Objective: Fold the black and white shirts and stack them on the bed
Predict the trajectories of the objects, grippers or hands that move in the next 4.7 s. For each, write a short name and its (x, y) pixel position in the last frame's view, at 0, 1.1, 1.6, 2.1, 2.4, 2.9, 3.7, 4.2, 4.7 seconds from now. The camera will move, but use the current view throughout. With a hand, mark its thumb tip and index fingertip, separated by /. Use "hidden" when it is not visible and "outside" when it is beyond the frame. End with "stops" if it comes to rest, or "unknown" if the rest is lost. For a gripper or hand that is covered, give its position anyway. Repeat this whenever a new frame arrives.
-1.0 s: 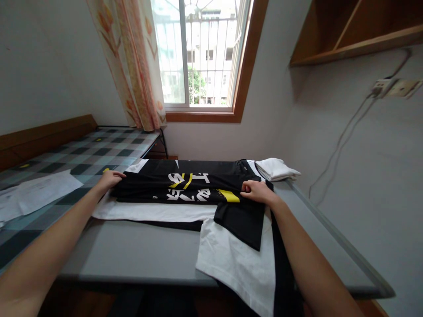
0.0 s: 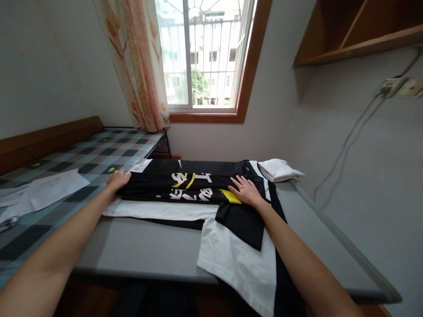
black T-shirt with white and yellow print: (190, 188) (191, 188) (191, 188) (191, 188) (192, 187) (206, 189) stops
left hand: (132, 174)/(128, 173) (129, 185)/(126, 183) (121, 192)/(128, 185) (125, 181)/(125, 182) (131, 170)/(130, 166) (177, 196)/(187, 185) (157, 194)/(157, 188) (154, 193)/(158, 192) (153, 193)/(157, 195)

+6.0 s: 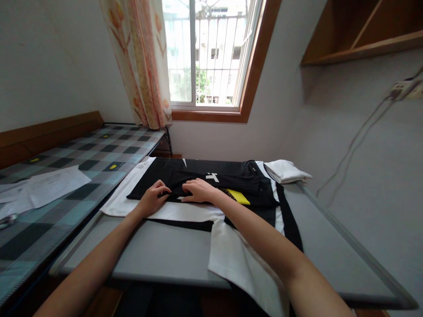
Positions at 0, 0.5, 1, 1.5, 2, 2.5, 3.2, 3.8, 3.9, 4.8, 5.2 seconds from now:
left hand: (169, 194)/(171, 194) (171, 193)/(170, 194) (202, 189)/(205, 180) (205, 190)/(204, 176) (202, 186)/(202, 182) (201, 186)/(202, 181) (201, 186)/(202, 181) (206, 192)/(211, 185) (207, 194)/(212, 186) (198, 192)/(203, 183) (207, 194)/(210, 183)
right hand: (182, 199)/(185, 193) (203, 190)/(206, 190) (242, 189)/(243, 180) (256, 182)/(260, 182) (256, 187)/(264, 188) (258, 188)/(263, 191) (219, 174)/(219, 170) (212, 181)/(215, 172) (211, 184)/(214, 173) (211, 185)/(214, 174) (217, 172)/(215, 168)

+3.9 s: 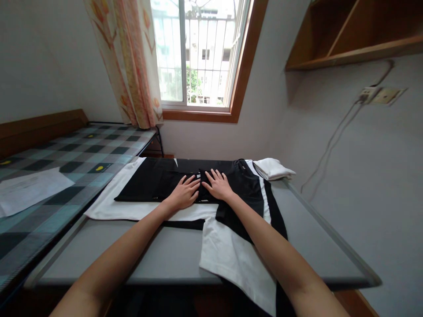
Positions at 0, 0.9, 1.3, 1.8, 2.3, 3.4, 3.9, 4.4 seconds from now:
black T-shirt with white and yellow print: (197, 188) (197, 188) (198, 187) (196, 187) (194, 187) (199, 187) (205, 186) (218, 184)
left hand: (199, 193)/(203, 185) (189, 191)/(194, 182) (198, 193)/(201, 182) (196, 195)/(197, 196) (199, 193)/(193, 197) (200, 194)/(205, 187) stops
right hand: (202, 183)/(205, 172) (202, 184)/(205, 173) (208, 171)/(207, 167) (202, 168)/(203, 167) (197, 171)/(197, 167) (217, 177)/(217, 183) (224, 176)/(224, 175) (245, 168)/(241, 175)

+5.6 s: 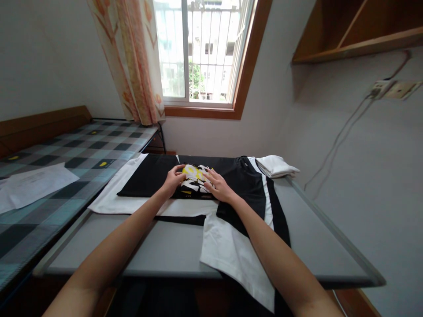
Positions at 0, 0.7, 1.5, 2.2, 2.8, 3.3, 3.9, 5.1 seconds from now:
black T-shirt with white and yellow print: (196, 180) (197, 181) (196, 181) (196, 181) (196, 181) (197, 180) (197, 178) (201, 173)
left hand: (188, 177)/(186, 167) (195, 181)/(190, 165) (193, 179)/(189, 163) (191, 179)/(189, 166) (196, 183)/(197, 176) (186, 175)/(182, 178) (189, 180)/(192, 169) (195, 187)/(197, 181)
right hand: (203, 185)/(201, 175) (201, 198)/(199, 177) (197, 190)/(193, 178) (208, 190)/(195, 180) (196, 192)/(196, 176) (195, 194)/(197, 178) (206, 178)/(205, 168) (219, 173)/(218, 178)

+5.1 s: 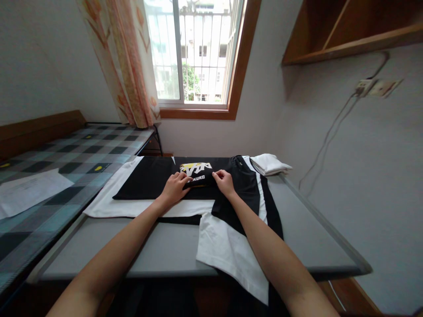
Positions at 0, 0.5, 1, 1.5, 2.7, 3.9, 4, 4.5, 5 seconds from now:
black T-shirt with white and yellow print: (196, 173) (196, 174) (195, 175) (193, 175) (194, 175) (194, 174) (194, 174) (206, 163) (289, 152)
left hand: (190, 187)/(192, 181) (189, 181)/(188, 175) (184, 176)/(185, 173) (184, 177)/(181, 169) (190, 181)/(192, 172) (190, 184)/(192, 182) (190, 184)/(192, 182) (177, 171)/(182, 170) (184, 174)/(187, 177)
right hand: (213, 173)/(213, 178) (213, 177)/(214, 182) (208, 164)/(209, 169) (210, 167)/(209, 170) (190, 177)/(195, 168) (194, 188)/(190, 175) (194, 187)/(191, 175) (218, 161)/(214, 153) (282, 134)/(284, 137)

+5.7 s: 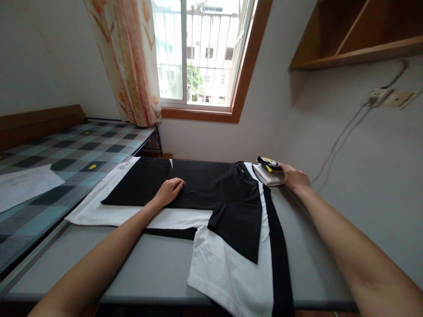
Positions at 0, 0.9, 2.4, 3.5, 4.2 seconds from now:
black T-shirt with white and yellow print: (271, 166) (275, 172) stops
left hand: (183, 183)/(185, 187) (185, 185)/(186, 189) (178, 186)/(176, 176) (144, 175)/(135, 172) (168, 183)/(169, 177)
right hand: (284, 170)/(275, 170) (273, 185)/(268, 173) (224, 190)/(227, 180) (228, 191)/(229, 183) (235, 190)/(237, 181)

